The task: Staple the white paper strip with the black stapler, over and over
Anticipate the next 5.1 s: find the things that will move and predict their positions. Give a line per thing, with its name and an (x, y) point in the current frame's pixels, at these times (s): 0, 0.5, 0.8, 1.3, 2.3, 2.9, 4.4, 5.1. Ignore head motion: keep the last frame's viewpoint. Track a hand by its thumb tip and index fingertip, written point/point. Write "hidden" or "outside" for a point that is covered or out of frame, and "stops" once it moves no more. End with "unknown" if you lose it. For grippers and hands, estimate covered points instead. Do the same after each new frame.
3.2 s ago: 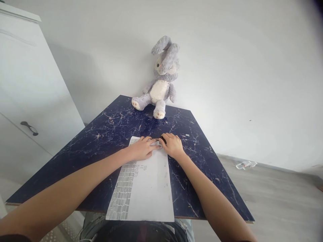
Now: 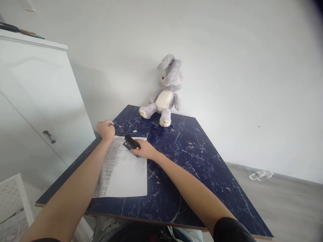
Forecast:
black stapler: (132, 145) (158, 153) (180, 140) (184, 145) (177, 146) (174, 147) (188, 141) (189, 152)
white paper with pencil drawing: (124, 167) (151, 177) (153, 178) (154, 179) (154, 182) (154, 182) (155, 183) (189, 170)
left hand: (111, 127)/(114, 125) (135, 132)/(140, 134) (158, 149)/(161, 146) (159, 152)/(166, 149) (160, 155)/(170, 153) (161, 156)/(171, 154) (161, 150)/(165, 149) (146, 135)/(148, 137)
right hand: (132, 148)/(132, 142) (158, 158)/(153, 149) (178, 143)/(176, 141) (185, 147)/(182, 144) (175, 147)/(171, 141) (172, 146)/(169, 142) (185, 142)/(187, 139) (184, 153)/(185, 148)

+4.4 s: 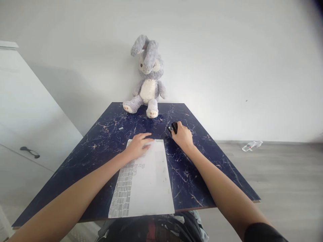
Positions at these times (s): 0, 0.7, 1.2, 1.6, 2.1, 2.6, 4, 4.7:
black stapler: (174, 128) (176, 140) (181, 143) stops
white paper with pencil drawing: (144, 177) (178, 157) (182, 159) stops
small strip of staples: (121, 128) (121, 128) (121, 128) (121, 128) (124, 130) (143, 132) (179, 126) hidden
left hand: (148, 143)/(153, 141) (131, 130)/(134, 132) (117, 126)/(120, 127) (114, 130)/(116, 128) (122, 131)/(124, 131) (138, 137)/(142, 132) (132, 133)/(133, 133) (132, 133)/(133, 134)
right hand: (172, 130)/(175, 127) (174, 141)/(174, 136) (187, 130)/(186, 130) (181, 141)/(177, 132) (179, 144)/(174, 135) (183, 131)/(179, 129) (181, 125)/(179, 124) (180, 133)/(176, 129)

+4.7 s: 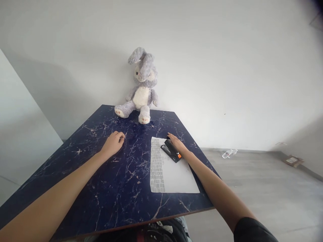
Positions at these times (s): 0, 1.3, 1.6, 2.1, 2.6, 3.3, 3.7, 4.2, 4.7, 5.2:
black stapler: (171, 151) (152, 148) (136, 150) (112, 151) (112, 151) (122, 150) (149, 151) (149, 152) (146, 146) (149, 144)
white paper with pencil drawing: (172, 166) (148, 165) (130, 169) (103, 170) (103, 170) (115, 171) (148, 168) stops
left hand: (123, 138)/(124, 139) (115, 134)/(118, 134) (110, 131)/(114, 130) (99, 134)/(101, 135) (97, 135)/(102, 136) (105, 135)/(113, 133) (138, 164)/(143, 145) (140, 161)/(141, 144) (132, 135)/(135, 137) (132, 138)/(132, 138)
right hand: (170, 140)/(167, 135) (154, 137)/(160, 133) (141, 138)/(146, 132) (156, 135)/(154, 130) (121, 134)/(118, 133) (125, 158)/(127, 157) (155, 157)/(150, 151) (161, 154)/(150, 147) (153, 150)/(145, 146) (154, 149)/(149, 145)

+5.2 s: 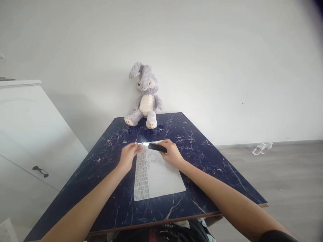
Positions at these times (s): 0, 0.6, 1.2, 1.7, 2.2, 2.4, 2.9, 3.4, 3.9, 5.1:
black stapler: (156, 147) (159, 155) (158, 155) (158, 155) (158, 155) (159, 155) (159, 155) (158, 155) (159, 155) (161, 147)
left hand: (140, 143)/(140, 143) (154, 152)/(155, 150) (129, 146)/(131, 143) (137, 143)/(140, 142) (145, 149)/(145, 149) (146, 152)/(146, 152) (145, 156)/(147, 155) (145, 157)/(146, 155) (146, 156)/(146, 155) (150, 154)/(152, 149)
right hand: (162, 151)/(156, 148) (156, 151)/(154, 147) (187, 138)/(184, 137) (186, 137)/(182, 135) (185, 138)/(181, 137) (185, 138)/(181, 137) (184, 139)/(181, 138) (184, 139)/(180, 138) (183, 140)/(180, 138) (162, 149)/(160, 144)

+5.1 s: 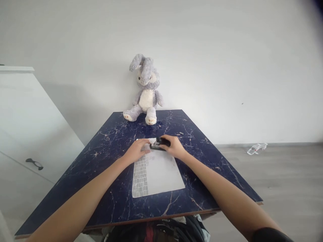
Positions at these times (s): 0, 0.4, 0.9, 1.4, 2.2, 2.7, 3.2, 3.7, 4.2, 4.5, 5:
black stapler: (160, 144) (173, 139) (172, 139) (171, 142) (172, 144) (171, 143) (166, 143) (166, 144) stops
white paper with pencil drawing: (156, 167) (152, 177) (149, 182) (148, 184) (148, 185) (148, 186) (150, 187) stops
left hand: (149, 150)/(151, 145) (155, 156)/(158, 148) (151, 163)/(160, 153) (149, 162)/(159, 153) (149, 164)/(160, 155) (151, 164)/(161, 155) (159, 164)/(164, 154) stops
right hand: (161, 146)/(159, 140) (173, 141)/(171, 136) (172, 141)/(169, 135) (169, 145)/(165, 140) (171, 146)/(166, 140) (164, 142)/(165, 142) (160, 141)/(160, 143) (159, 142)/(161, 144) stops

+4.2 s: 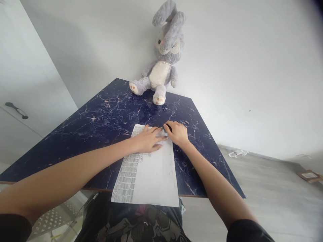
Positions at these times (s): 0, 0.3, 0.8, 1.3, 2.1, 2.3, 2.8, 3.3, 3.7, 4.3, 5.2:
black stapler: (168, 128) (168, 128) (167, 129) (174, 129) (173, 127) (171, 127) (171, 126) (178, 128) (177, 134) (185, 127) (180, 129)
left hand: (162, 146)/(168, 138) (161, 146)/(168, 138) (161, 146)/(167, 139) (161, 146)/(163, 140) (161, 145)/(168, 138) (161, 145)/(167, 136) (160, 146)/(165, 136) (166, 135)/(166, 127) (168, 139)/(171, 133) (163, 131)/(163, 131) (158, 139)/(165, 132)
right hand: (165, 125)/(165, 127) (165, 125)/(165, 127) (164, 126)/(165, 128) (162, 128)/(164, 129) (169, 128)/(169, 126) (168, 129)/(167, 126) (172, 127)/(169, 126) (179, 128)/(179, 124) (182, 134)/(180, 128) (187, 121)/(186, 119) (177, 133)/(177, 126)

